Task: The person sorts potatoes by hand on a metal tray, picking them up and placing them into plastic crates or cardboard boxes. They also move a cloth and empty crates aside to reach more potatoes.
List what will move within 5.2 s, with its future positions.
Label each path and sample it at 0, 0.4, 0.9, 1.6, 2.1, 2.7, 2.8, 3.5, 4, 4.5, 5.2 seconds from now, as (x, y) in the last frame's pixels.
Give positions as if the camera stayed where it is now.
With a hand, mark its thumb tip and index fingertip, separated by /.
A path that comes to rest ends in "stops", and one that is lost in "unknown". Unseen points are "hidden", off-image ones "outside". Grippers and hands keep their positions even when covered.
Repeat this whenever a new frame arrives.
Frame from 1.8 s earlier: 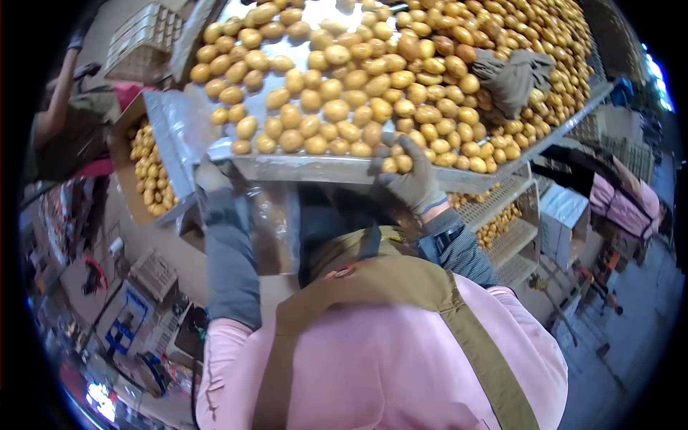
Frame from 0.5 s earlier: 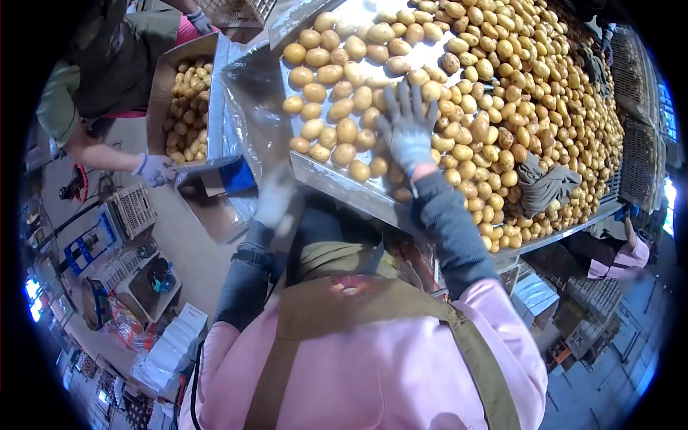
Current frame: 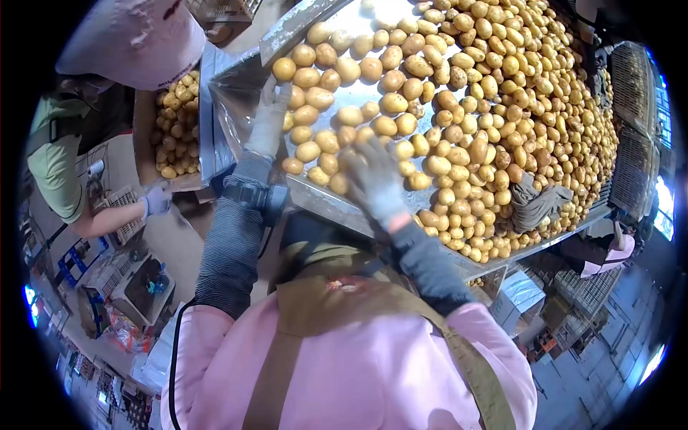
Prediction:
golden brown potato: hidden hidden hidden (407, 133) (403, 147) (380, 149) (383, 144) (425, 235) (444, 252) (467, 257) (456, 314)
round yellow potato: hidden hidden hidden hidden (382, 172) (361, 179) (365, 177) hidden hidden hidden hidden
small tan potato: hidden hidden hidden hidden hidden hidden hidden hidden (451, 195) (477, 243) hidden
left hand: (288, 86)/(279, 77) (308, 125)/(318, 106) (356, 165)/(350, 159) (331, 88)/(328, 74) (402, 166)/(403, 147) (364, 160)/(374, 150) (362, 153)/(378, 149) (421, 219)/(418, 211) (455, 207)/(452, 195) (465, 185)/(466, 174) (487, 267)/(478, 265)
right hand: (349, 174)/(348, 158) (409, 70)/(424, 49) (375, 93)/(379, 87) (399, 158)/(414, 117) (481, 196)/(490, 187) (446, 178)/(456, 162) (426, 194)/(434, 175) (419, 239)/(431, 226) (461, 236)/(451, 223) (487, 244)/(473, 222) (455, 315)/(453, 310)

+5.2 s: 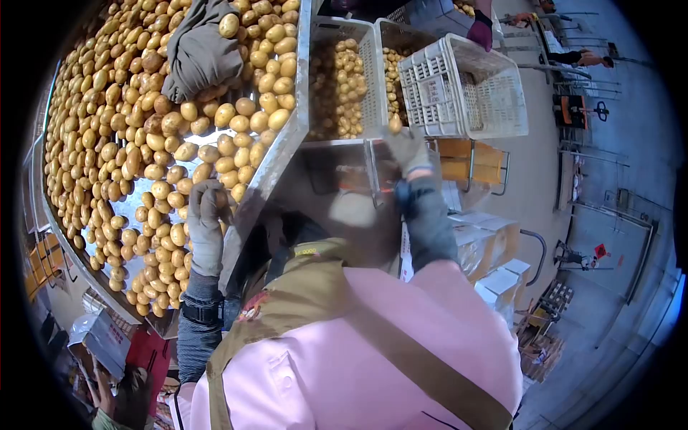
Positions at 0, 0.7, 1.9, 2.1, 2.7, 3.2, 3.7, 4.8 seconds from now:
small golden potato: hidden hidden (374, 134) (401, 115) hidden hidden hidden hidden
left hand: (207, 190)/(220, 188) (231, 224)/(251, 217) (214, 198)/(212, 181) (211, 221)/(209, 208) (190, 306)/(183, 302) (196, 300)/(193, 293) (228, 308)/(231, 310) (149, 214)/(148, 206)
right hand: (394, 127)/(390, 127) (336, 179)/(342, 159) (380, 127)/(370, 127) (402, 126)/(402, 125) (169, 195)/(151, 185) (212, 209)/(187, 204) (130, 199)/(128, 189) (216, 193)/(203, 169)

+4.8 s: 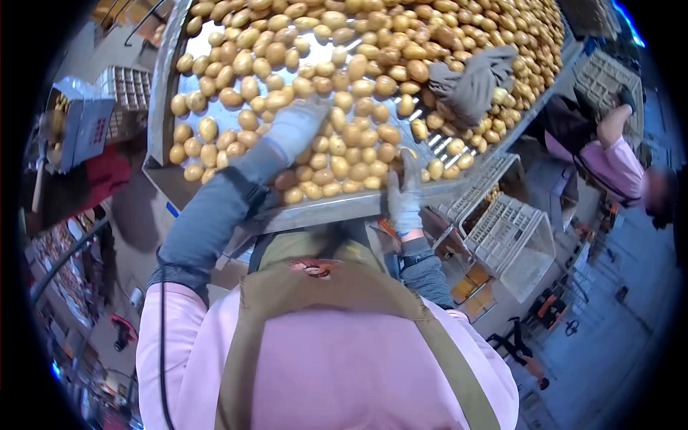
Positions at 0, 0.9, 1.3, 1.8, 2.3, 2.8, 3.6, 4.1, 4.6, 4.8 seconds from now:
white perforated plastic crate: (511, 245) (515, 241) (505, 232) (510, 198) (523, 179) (518, 173) (505, 185) stops
oval yellow potato: hidden hidden (396, 132) (418, 151) (440, 170) (461, 189) (398, 199) (458, 229) (292, 214) hidden
pair of brownish potatoes: hidden hidden hidden hidden hidden (477, 160) (551, 285) hidden hidden hidden
left hand: (314, 111)/(320, 104) (394, 62)/(383, 44) (405, 100)/(414, 97) (443, 46)/(456, 34) (434, 37)/(439, 19) (479, 171)/(482, 150) (392, 179)/(406, 184) (449, 206)/(465, 211) (300, 220)/(301, 205) (219, 220)/(227, 226)
right hand: (392, 174)/(406, 152) (529, 239)/(533, 240) (520, 255)/(525, 252) (511, 238)/(517, 234) (510, 232)/(516, 228) (491, 221)/(494, 216) (559, 290)/(557, 274) (529, 244)/(531, 236) (313, 225)/(303, 198) (301, 192)/(289, 170)

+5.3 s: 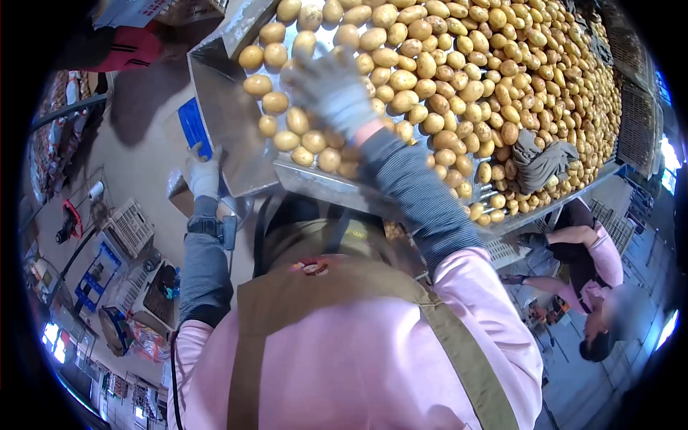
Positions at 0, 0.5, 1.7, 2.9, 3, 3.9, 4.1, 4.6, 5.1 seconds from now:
elongated yellow potatoes: hidden hidden (371, 98) (417, 201) (420, 212) hidden hidden hidden hidden
left hand: (218, 147)/(200, 148) (234, 151)/(226, 152) (374, 94)/(381, 80) (387, 161)/(383, 133) (419, 228)/(424, 201) (380, 156)/(400, 143) (287, 146)/(269, 124) (257, 106)/(257, 92) (258, 75)/(250, 67)
right hand: (299, 92)/(291, 74) (414, 132)/(428, 107) (415, 62)/(413, 57) (421, 193)/(410, 183) (413, 219)/(422, 197) (484, 257)/(496, 253) (445, 194)/(470, 176) (313, 164)/(303, 153) (315, 77)/(318, 60)

